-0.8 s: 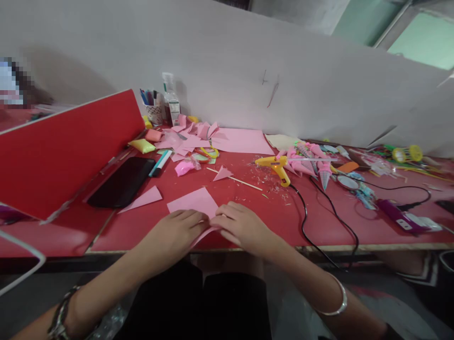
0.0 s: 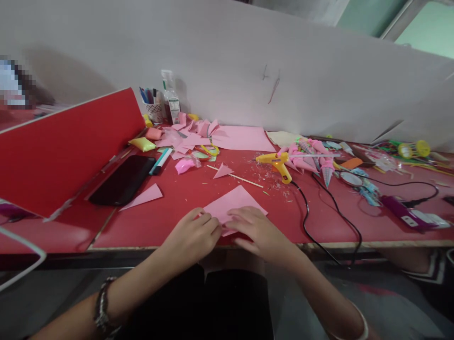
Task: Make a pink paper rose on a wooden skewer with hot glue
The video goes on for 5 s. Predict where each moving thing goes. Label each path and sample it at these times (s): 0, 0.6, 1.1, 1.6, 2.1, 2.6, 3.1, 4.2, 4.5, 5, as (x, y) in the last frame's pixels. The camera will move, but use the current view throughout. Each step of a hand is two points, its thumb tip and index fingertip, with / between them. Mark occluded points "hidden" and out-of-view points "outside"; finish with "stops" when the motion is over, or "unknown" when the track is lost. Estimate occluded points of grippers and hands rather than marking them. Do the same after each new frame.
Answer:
left hand: (213, 228)/(214, 233) (212, 232)/(212, 223) (216, 218)/(213, 219) (225, 220)/(220, 202) (224, 220)/(221, 203) (225, 220)/(222, 196) (225, 220)/(223, 197) (222, 230)/(226, 209) (218, 232)/(226, 208) (216, 235)/(225, 209)
right hand: (233, 239)/(224, 229) (246, 217)/(241, 224) (234, 206)/(236, 210) (229, 199)/(236, 207) (228, 198)/(233, 203) (227, 197)/(230, 203) (226, 196)/(231, 203) (225, 196)/(233, 203) (226, 195)/(231, 201) (231, 231)/(218, 230)

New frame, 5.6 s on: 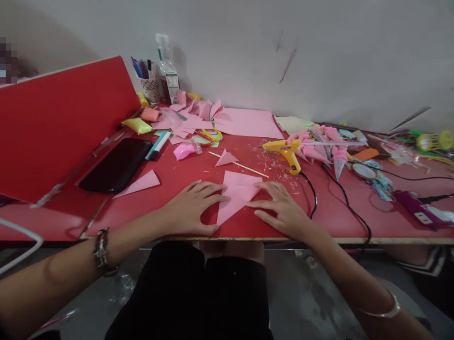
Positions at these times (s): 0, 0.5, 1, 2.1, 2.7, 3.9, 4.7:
pink paper sheet: (236, 194) (237, 193) (228, 192) (224, 212) (223, 210) (224, 205) (223, 206)
left hand: (217, 227)/(229, 200) (217, 226)/(228, 201) (231, 236)/(235, 203) (213, 241)/(222, 222) (211, 229)/(216, 223) (199, 221)/(222, 224) (172, 224)/(201, 220)
right hand: (254, 212)/(245, 205) (269, 198)/(263, 190) (235, 230)/(235, 207) (232, 234)/(226, 219) (234, 228)/(230, 227) (228, 209)/(232, 216) (225, 229)/(208, 222)

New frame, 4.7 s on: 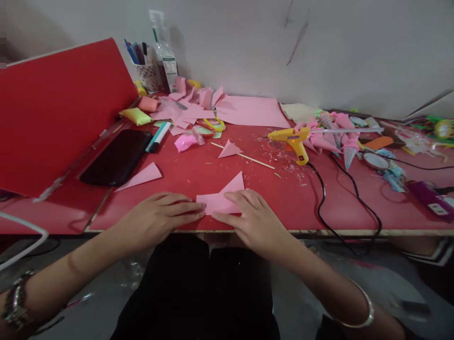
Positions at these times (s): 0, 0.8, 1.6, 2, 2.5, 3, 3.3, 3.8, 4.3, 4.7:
pink paper sheet: (227, 198) (229, 199) (229, 201) (243, 205) (245, 201) (244, 204) (242, 205) (238, 205) (236, 204) (234, 203)
left hand: (176, 217)/(205, 213) (175, 220)/(202, 216) (190, 210)/(208, 210) (223, 210)/(226, 198) (224, 194)/(227, 192) (225, 197)/(232, 188) (226, 196)/(232, 189) (225, 197)/(235, 185) (232, 205)/(240, 199) (229, 212)/(244, 203)
right hand: (230, 222)/(212, 215) (268, 217)/(251, 212) (236, 205)/(223, 197) (253, 188)/(242, 196) (253, 179)/(247, 181) (254, 187)/(247, 189) (255, 188)/(246, 190) (257, 191)/(254, 185) (259, 199)/(253, 192) (267, 201)/(261, 199)

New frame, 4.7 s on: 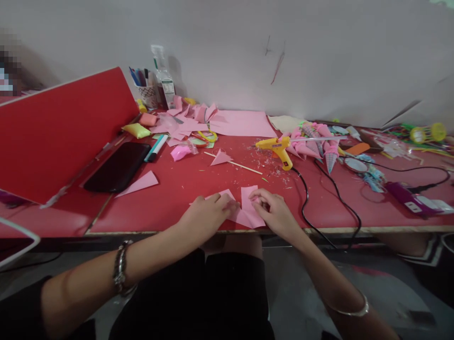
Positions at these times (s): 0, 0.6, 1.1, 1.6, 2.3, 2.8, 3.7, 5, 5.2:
pink paper strip: (251, 205) (255, 206) (274, 209) (247, 182) (205, 151) (187, 128) (195, 139) stops
left hand: (220, 214)/(234, 206) (218, 222)/(244, 213) (218, 221)/(243, 213) (227, 195)/(232, 196) (201, 155)/(194, 167) (181, 141)/(176, 125) (207, 247)/(225, 215) (209, 202)/(198, 211) (208, 201)/(197, 213)
right hand: (253, 202)/(248, 201) (258, 214)/(249, 215) (274, 214)/(269, 218) (248, 201)/(238, 206) (223, 205)/(221, 185) (224, 210)/(224, 178) (244, 210)/(236, 216) (237, 203)/(246, 215) (237, 203)/(245, 214)

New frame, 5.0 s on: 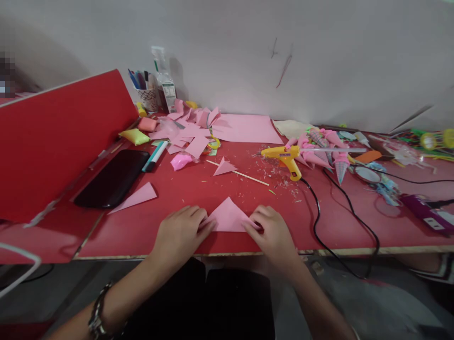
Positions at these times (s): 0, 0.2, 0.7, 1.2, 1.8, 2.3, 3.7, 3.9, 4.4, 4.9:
left hand: (212, 219)/(200, 229) (211, 218)/(198, 231) (211, 214)/(199, 226) (212, 226)/(219, 210) (200, 232)/(220, 209) (199, 232)/(217, 209) (211, 230)/(214, 224) (213, 246)/(221, 221) (213, 249)/(221, 227) (215, 242)/(222, 234)
right hand: (242, 220)/(252, 233) (243, 219)/(251, 232) (244, 214)/(251, 229) (244, 213)/(250, 228) (243, 216)/(239, 217) (217, 245)/(207, 232) (250, 228)/(244, 218) (256, 225)/(242, 227) (256, 229)/(237, 222) (249, 234)/(235, 233)

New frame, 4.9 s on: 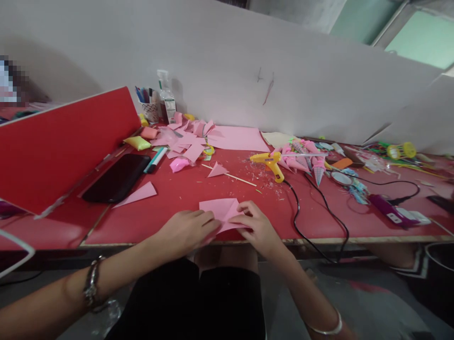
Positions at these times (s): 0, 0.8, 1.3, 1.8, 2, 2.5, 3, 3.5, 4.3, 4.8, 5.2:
pink paper sheet: (221, 214) (223, 207) (222, 206) (221, 204) (224, 212) (227, 232) (215, 228) (211, 214) (212, 214) (213, 204) (220, 188)
left hand: (208, 232)/(214, 226) (215, 217)/(203, 219) (207, 214)/(204, 214) (197, 213)/(200, 212) (196, 211)/(200, 214) (212, 231)/(229, 207) (193, 235)/(201, 235) (201, 225)/(194, 225) (182, 226)/(189, 221) (197, 221)/(195, 223) (201, 207)/(210, 192)
right hand: (238, 225)/(226, 224) (227, 215)/(235, 213) (234, 213)/(236, 208) (254, 214)/(248, 209) (242, 217)/(235, 212) (237, 228)/(224, 220) (240, 239)/(224, 226) (211, 224)/(222, 217) (245, 220)/(240, 218) (226, 220)/(229, 193) (240, 192)/(235, 192)

